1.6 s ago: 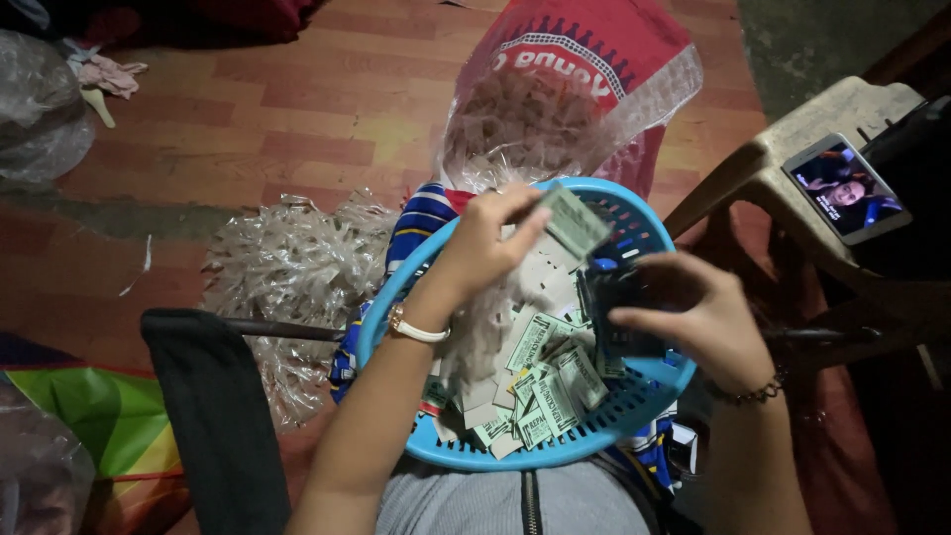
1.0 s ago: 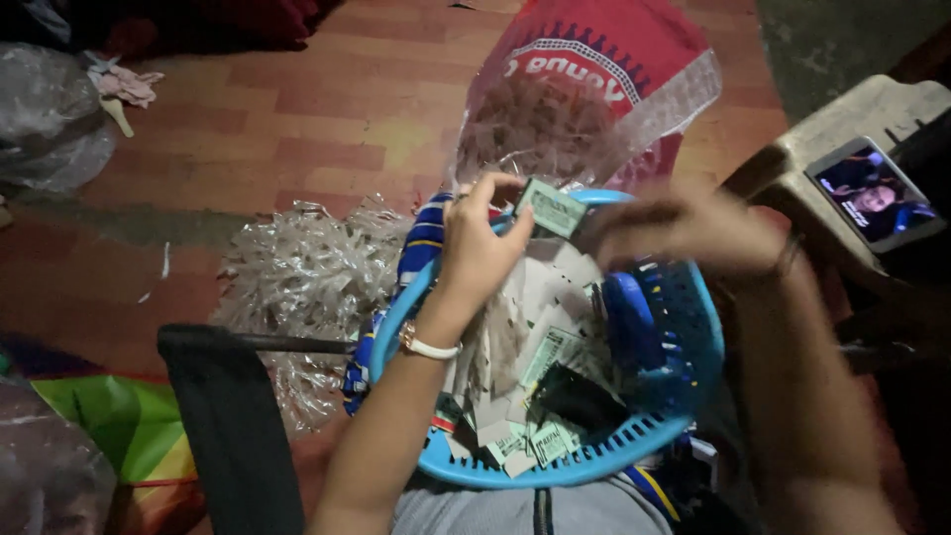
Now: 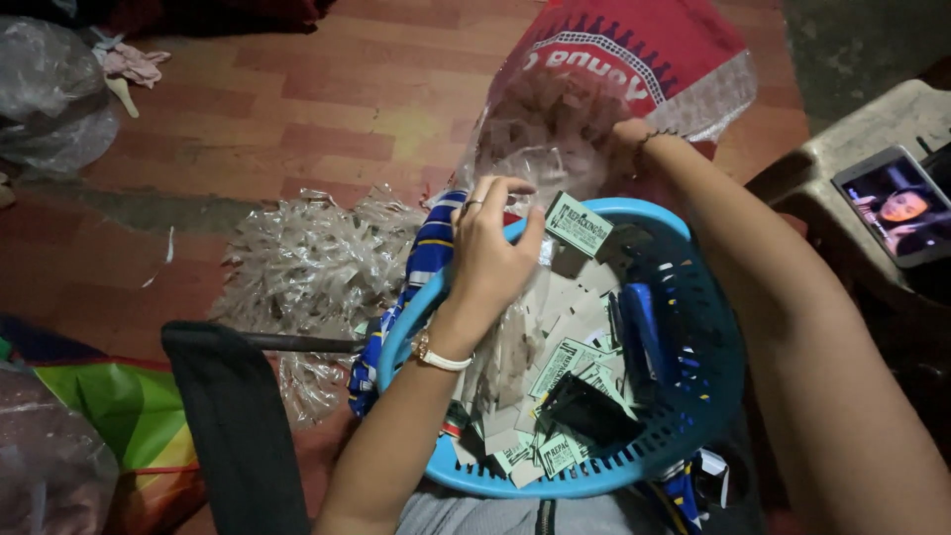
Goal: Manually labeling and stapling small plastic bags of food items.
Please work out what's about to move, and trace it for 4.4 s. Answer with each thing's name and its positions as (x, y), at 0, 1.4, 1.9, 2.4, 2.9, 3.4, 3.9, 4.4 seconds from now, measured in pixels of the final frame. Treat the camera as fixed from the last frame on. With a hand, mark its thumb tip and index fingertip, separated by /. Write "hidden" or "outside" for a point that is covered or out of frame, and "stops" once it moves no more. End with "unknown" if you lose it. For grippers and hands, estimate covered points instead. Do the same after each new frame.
bundle of sachets with green header: (523, 305) (533, 328) (533, 328) hidden hidden hidden hidden hidden
bunch of clear plastic sachets: hidden (919, 69) (603, 229) (697, 177) (606, 265) (604, 189) (590, 157) (549, 239)
left hand: (538, 212)/(533, 196) (507, 175)/(563, 168) (620, 282)/(651, 297) (599, 235)/(614, 276) (583, 205)/(602, 258) (596, 235)/(612, 278) (565, 197)/(598, 212) (511, 169)/(543, 173)
right hand: (609, 175)/(618, 159) outside/(888, 53) (624, 213)/(620, 219) (889, 179)/(809, 148) (696, 236)/(660, 256) (668, 157)/(662, 185) (730, 134)/(768, 150) (615, 264)/(641, 311)

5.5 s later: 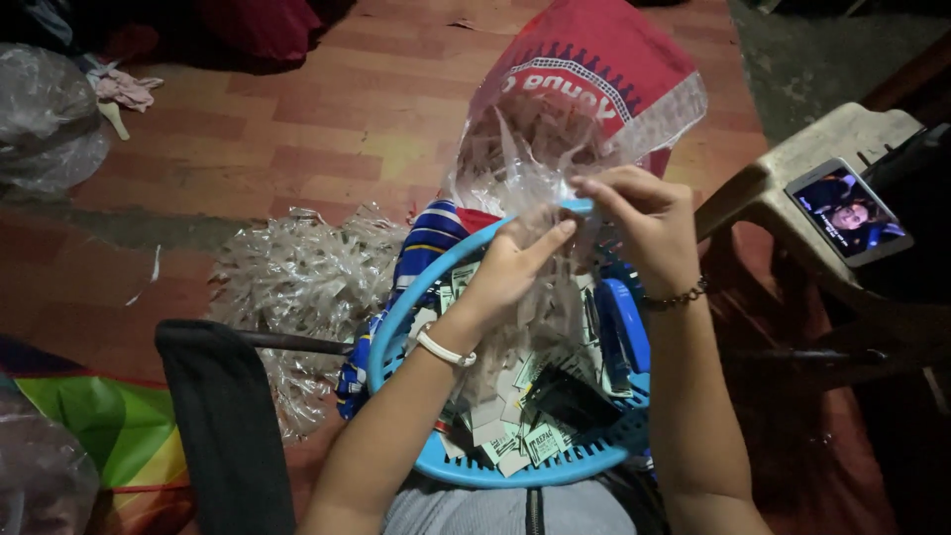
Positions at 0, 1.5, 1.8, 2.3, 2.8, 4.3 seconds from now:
bunch of clear plastic sachets: (550, 260) (565, 273) (567, 273) (561, 274) (568, 267) (585, 287)
left hand: (579, 224)/(584, 209) (590, 234)/(610, 232) (548, 209)/(561, 218) (562, 226)/(569, 219) (566, 226)/(598, 221) (492, 187)/(526, 231)
right hand: (575, 186)/(573, 186) (594, 176)/(619, 145) (595, 214)/(625, 212) (562, 205)/(580, 202) (590, 209)/(601, 193) (727, 260)/(741, 242)

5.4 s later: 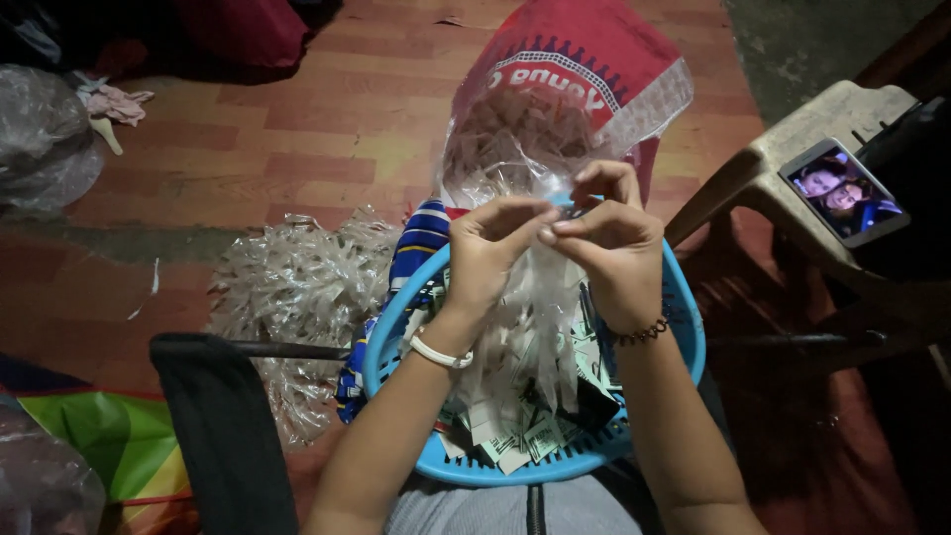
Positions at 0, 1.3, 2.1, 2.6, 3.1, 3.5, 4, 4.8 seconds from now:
bunch of clear plastic sachets: (538, 305) (512, 308) (474, 310) (521, 305) (518, 319) (518, 318) (522, 310) (525, 300)
green printed label card: hidden hidden hidden hidden (568, 217) (573, 214) (575, 203) (560, 192)
left hand: (559, 217)/(549, 197) (544, 208)/(547, 202) (459, 179)/(469, 184) (532, 217)/(540, 201) (562, 253)/(557, 239) (563, 255)/(559, 235) (548, 243)/(560, 234) (567, 210)/(562, 218)
right hand: (536, 232)/(558, 223) (579, 181)/(588, 167) (646, 294)/(646, 272) (629, 348)/(690, 348) (553, 228)/(592, 233) (557, 221)/(590, 219) (568, 215)/(602, 181) (588, 303)/(637, 290)

